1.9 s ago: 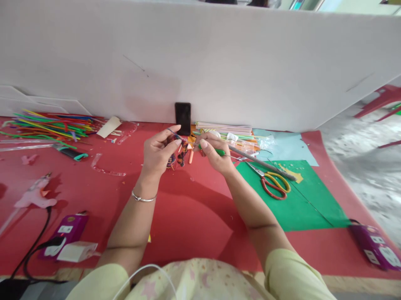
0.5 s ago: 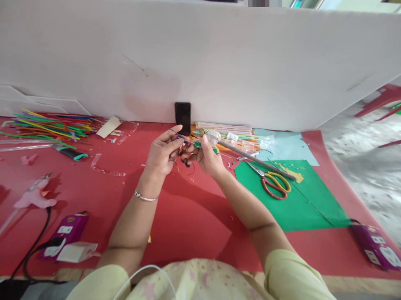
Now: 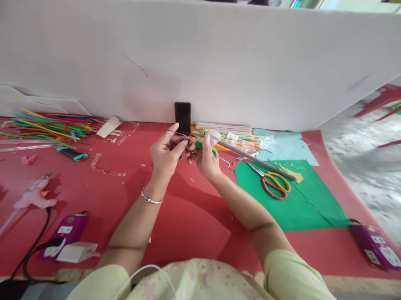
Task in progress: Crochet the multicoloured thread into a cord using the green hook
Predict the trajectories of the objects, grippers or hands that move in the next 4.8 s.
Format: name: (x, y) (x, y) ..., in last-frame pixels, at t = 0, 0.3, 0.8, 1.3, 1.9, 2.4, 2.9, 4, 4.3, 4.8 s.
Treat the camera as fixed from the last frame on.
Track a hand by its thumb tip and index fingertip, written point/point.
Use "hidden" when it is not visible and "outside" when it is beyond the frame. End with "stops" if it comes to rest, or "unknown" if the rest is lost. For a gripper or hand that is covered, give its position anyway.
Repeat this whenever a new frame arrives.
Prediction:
green crochet hook: (204, 148) (203, 149) (206, 150) (205, 147) (207, 147) (204, 147) (204, 148) (208, 150) (210, 151) (213, 153)
multicoloured thread cord: (187, 148) (188, 149) (189, 151) (190, 148) (191, 152) (188, 153) (187, 151) (183, 156) (181, 156) (180, 157)
left hand: (187, 140)/(178, 123) (187, 140)/(184, 126) (187, 143)/(184, 130) (190, 144)/(183, 127) (190, 145)/(185, 126) (188, 141)/(181, 123) (189, 141)/(181, 120) (184, 145)/(183, 126) stops
right hand: (207, 135)/(191, 149) (208, 139)/(190, 151) (206, 143)/(189, 151) (210, 137)/(189, 142) (213, 135)/(190, 139) (209, 132)/(189, 140) (207, 136)/(188, 142) (205, 152)/(192, 152) (206, 156)/(194, 153) (208, 157)/(196, 155)

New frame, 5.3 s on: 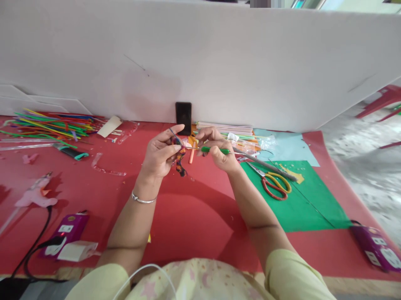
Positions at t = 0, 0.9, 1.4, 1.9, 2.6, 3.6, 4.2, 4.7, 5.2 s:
green crochet hook: (214, 150) (204, 150) (207, 150) (209, 153) (211, 154) (208, 156) (210, 158) (215, 152) (215, 153)
multicoloured thread cord: (179, 158) (184, 155) (178, 160) (181, 154) (182, 151) stops
left hand: (182, 147)/(184, 127) (190, 140)/(184, 124) (184, 145)/(185, 129) (181, 145)/(183, 129) (181, 145)/(183, 132) (184, 146)/(183, 134) (183, 151)/(184, 135) (182, 148)/(181, 134) (183, 145)/(180, 133)
right hand: (213, 146)/(198, 156) (214, 132)/(189, 144) (207, 151)/(192, 153) (201, 162)/(192, 150) (200, 165)/(193, 153) (193, 166)/(195, 151) (194, 168)/(196, 156) (202, 156)/(198, 158) (203, 146)/(191, 145)

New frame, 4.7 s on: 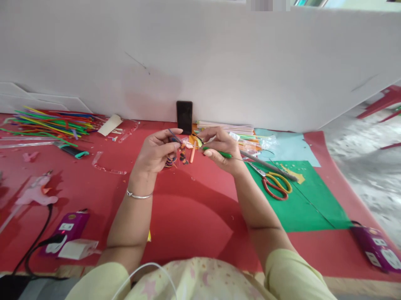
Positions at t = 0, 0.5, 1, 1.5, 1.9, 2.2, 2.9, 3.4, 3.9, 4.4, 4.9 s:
green crochet hook: (216, 152) (216, 152) (214, 153) (215, 154) (215, 153) (216, 153) (216, 152) (216, 152) (214, 153) (204, 143) (212, 144)
multicoloured thread cord: (181, 152) (182, 150) (185, 150) (185, 149) (187, 150) (188, 151) (189, 153) (189, 152) (189, 153) (192, 153) (192, 148)
left hand: (183, 148)/(183, 133) (184, 144)/(181, 132) (183, 141)/(180, 134) (184, 142)/(179, 136) (183, 142)/(180, 138) (185, 142)/(180, 139) (184, 142)/(182, 140) (185, 139)/(183, 140) (188, 140)/(184, 140) (191, 143)/(189, 137) (189, 140)/(185, 136)
right hand: (203, 155)/(199, 157) (205, 146)/(193, 144) (201, 146)/(190, 147) (202, 146)/(189, 147) (201, 144)/(187, 149) (202, 144)/(188, 148) (201, 145)/(190, 150) (201, 144)/(189, 150) (198, 145)/(189, 150) (199, 132)/(191, 139) (203, 133)/(195, 138)

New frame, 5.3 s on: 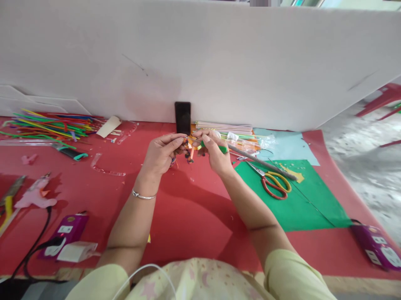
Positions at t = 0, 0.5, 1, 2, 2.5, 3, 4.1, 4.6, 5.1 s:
left hand: (187, 139)/(184, 136) (185, 138)/(185, 136) (184, 138)/(185, 136) (186, 136)/(186, 135) (186, 136)/(189, 134) (190, 141)/(196, 137) (189, 138)/(186, 133) stops
right hand: (202, 134)/(194, 141) (200, 134)/(191, 139) (201, 134)/(191, 138) (205, 132)/(194, 135) (191, 141)/(189, 144) (194, 142)/(192, 144) (215, 138)/(200, 142) (214, 136)/(198, 140) (210, 135)/(198, 140)

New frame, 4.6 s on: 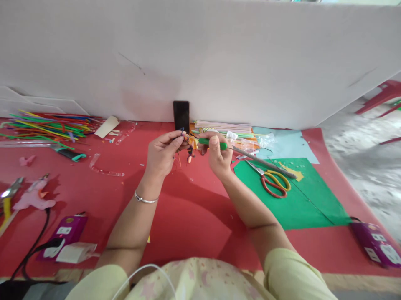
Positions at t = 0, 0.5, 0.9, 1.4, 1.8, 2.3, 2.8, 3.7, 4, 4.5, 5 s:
multicoloured thread cord: (189, 146) (190, 148) (185, 149) (181, 145) stops
left hand: (186, 137)/(183, 133) (185, 136)/(182, 133) (184, 137)/(182, 138) (180, 131)/(177, 135) (177, 128)/(175, 136) (177, 129)/(174, 134) (175, 129)/(173, 134) (175, 127)/(172, 134) (178, 138)/(173, 133) (182, 139)/(174, 134) (174, 133)/(175, 130)
right hand: (211, 135)/(196, 140) (208, 134)/(196, 140) (194, 137)/(187, 147) (194, 139)/(188, 146) (194, 139)/(187, 147) (195, 139)/(187, 147) (193, 140)/(185, 149) (193, 141)/(186, 151) (193, 142)/(185, 150) (194, 140)/(187, 152) (193, 140)/(187, 154)

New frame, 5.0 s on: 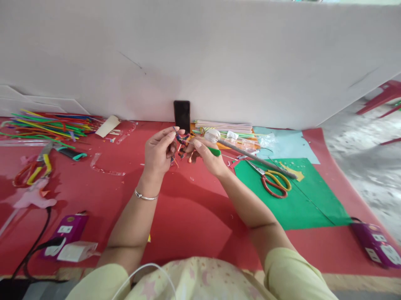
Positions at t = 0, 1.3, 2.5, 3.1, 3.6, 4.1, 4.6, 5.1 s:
green crochet hook: (209, 149) (209, 148) (202, 146) (206, 148) (207, 150) (207, 155) (204, 159) (206, 159)
multicoloured thread cord: (183, 146) (188, 152) (184, 155) (187, 154) (183, 156) (183, 156) (181, 157) (178, 157)
left hand: (175, 132)/(176, 129) (183, 140)/(181, 127) (186, 144)/(181, 123) (184, 148)/(185, 134) (182, 148)/(184, 137) (181, 151)/(185, 138) (178, 151)/(182, 137) (175, 151)/(181, 139)
right hand: (194, 140)/(188, 154) (195, 137)/(190, 153) (201, 131)/(188, 152) (202, 144)/(189, 155) (199, 153)/(189, 155) (196, 162)/(187, 153) (191, 167)/(185, 151) (195, 167)/(186, 154)

